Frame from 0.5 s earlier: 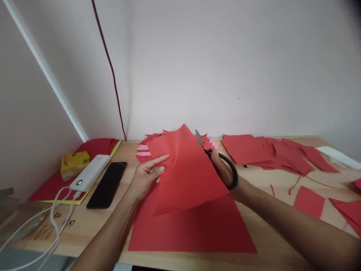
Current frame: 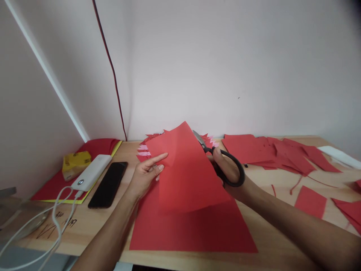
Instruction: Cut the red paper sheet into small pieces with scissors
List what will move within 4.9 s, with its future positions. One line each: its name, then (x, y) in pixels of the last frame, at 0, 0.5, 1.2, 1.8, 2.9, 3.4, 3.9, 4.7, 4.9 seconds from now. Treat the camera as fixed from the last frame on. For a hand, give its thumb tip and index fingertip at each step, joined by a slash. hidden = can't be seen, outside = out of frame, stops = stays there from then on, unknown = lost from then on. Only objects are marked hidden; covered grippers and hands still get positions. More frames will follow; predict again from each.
black-handled scissors: (216, 156) (216, 156) (217, 155) hidden (216, 153) (219, 154) (225, 174) (232, 197) (232, 197)
folded red paper sheet: (189, 170) (191, 173) (193, 178) (195, 181) (196, 182) (195, 183) (188, 179) (193, 181) (197, 183)
left hand: (164, 167)/(165, 155) (166, 169)/(168, 157) (169, 171)/(171, 160) (170, 173)/(173, 162) (170, 173)/(173, 161) (170, 174)/(173, 162) (166, 174)/(168, 161) (170, 173)/(173, 161) (175, 175)/(178, 165)

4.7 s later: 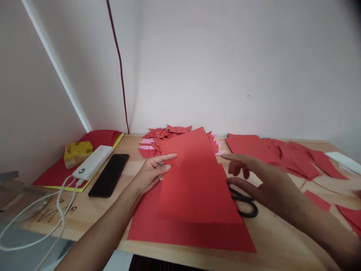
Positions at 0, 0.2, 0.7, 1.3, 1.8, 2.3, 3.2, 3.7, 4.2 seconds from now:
folded red paper sheet: (195, 177) (199, 179) (203, 162) (203, 163) (202, 160) (202, 163) stops
left hand: (172, 168)/(175, 156) (177, 170)/(180, 160) (173, 168)/(182, 158) (186, 179)/(190, 177) (183, 172)/(176, 178) (184, 172)/(172, 180) (186, 174)/(175, 181) stops
right hand: (230, 176)/(222, 158) (226, 176)/(210, 171) (231, 176)/(218, 169) (222, 172)/(221, 179) (219, 169)/(225, 180) (218, 168)/(221, 175) (221, 165)/(224, 172) stops

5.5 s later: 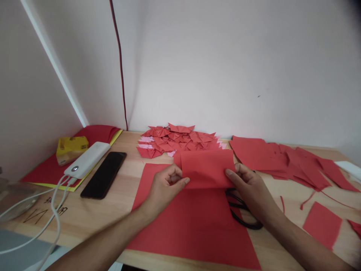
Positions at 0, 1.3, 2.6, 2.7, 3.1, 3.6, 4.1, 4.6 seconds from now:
black-handled scissors: (237, 204) (237, 204) (237, 204) (237, 204) (237, 204) (237, 204) (237, 204) (237, 212)
folded red paper sheet: (207, 169) (206, 173) (201, 200) (203, 200) (203, 199) (192, 173) (178, 157) (176, 155)
left hand: (188, 179)/(178, 181) (192, 188)/(200, 177) (208, 187)/(219, 190) (207, 185)/(219, 188) (203, 186)/(214, 186) (188, 165)/(191, 158) (172, 154)/(172, 146) (168, 151)/(169, 143)
right hand: (226, 169)/(232, 178) (226, 172)/(222, 174) (219, 183)/(222, 192) (220, 182)/(224, 191) (223, 176)/(235, 190) (227, 172)/(229, 182) (232, 193)/(238, 192) (240, 203)/(244, 200)

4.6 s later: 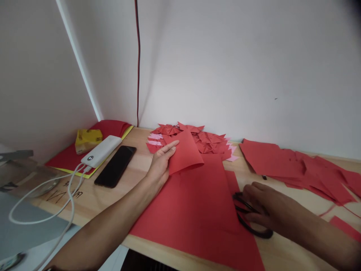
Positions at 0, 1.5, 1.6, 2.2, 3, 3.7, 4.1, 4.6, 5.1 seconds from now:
black-handled scissors: (246, 211) (238, 180) (235, 180) (225, 179) hidden hidden hidden hidden hidden
folded red paper sheet: (184, 153) (205, 162) (205, 162) (207, 165) (195, 149) (201, 153) (202, 150) (201, 149) (200, 148)
left hand: (177, 149)/(178, 141) (194, 160)/(196, 148) (195, 161)/(197, 149) (199, 170)/(199, 153) (185, 156)/(183, 139) (192, 160)/(189, 141) (192, 159)/(189, 141) stops
right hand: (247, 207)/(252, 204) (233, 181)/(242, 188) (233, 181)/(242, 188) (227, 182)/(236, 180) (277, 188)/(235, 214) (271, 191)/(228, 215) (277, 188)/(236, 214) (264, 187)/(242, 218) (248, 188)/(237, 213)

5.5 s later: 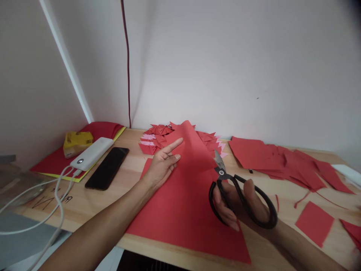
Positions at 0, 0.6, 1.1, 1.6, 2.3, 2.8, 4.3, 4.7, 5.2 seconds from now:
folded red paper sheet: (191, 148) (193, 150) (193, 151) (194, 151) (193, 152) (196, 153) stops
left hand: (183, 157)/(180, 140) (185, 159)/(183, 142) (186, 159)/(184, 143) (185, 159)/(184, 143) (185, 158)/(184, 143) (188, 162)/(189, 151) (190, 164)/(191, 151) stops
right hand: (249, 178)/(219, 204) (237, 177)/(221, 203) (248, 179)/(220, 202) (246, 179)/(217, 203) (249, 178)/(220, 205) (246, 179)/(220, 204) (246, 174)/(223, 202) (241, 175)/(220, 200) (239, 172)/(224, 202)

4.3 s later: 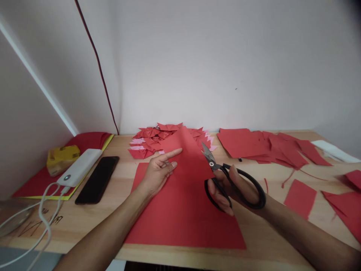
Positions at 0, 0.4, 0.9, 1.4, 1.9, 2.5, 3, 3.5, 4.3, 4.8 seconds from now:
folded red paper sheet: (186, 154) (185, 154) (185, 154) (186, 155) (193, 161) (192, 161) (193, 163) stops
left hand: (179, 164)/(179, 150) (180, 164)/(179, 150) (179, 164)/(179, 150) (180, 165)/(180, 152) (184, 169)/(185, 155) (184, 169)/(185, 155) (185, 170)/(187, 158) (185, 170)/(187, 157) (186, 171)/(189, 159) (187, 172)/(190, 160)
right hand: (229, 165)/(212, 196) (225, 166)/(211, 194) (223, 165)/(214, 195) (229, 167)/(211, 194) (228, 165)/(220, 198) (225, 165)/(214, 191) (231, 166)/(212, 192) (225, 163)/(220, 195) (233, 164)/(213, 192) (227, 163)/(216, 190)

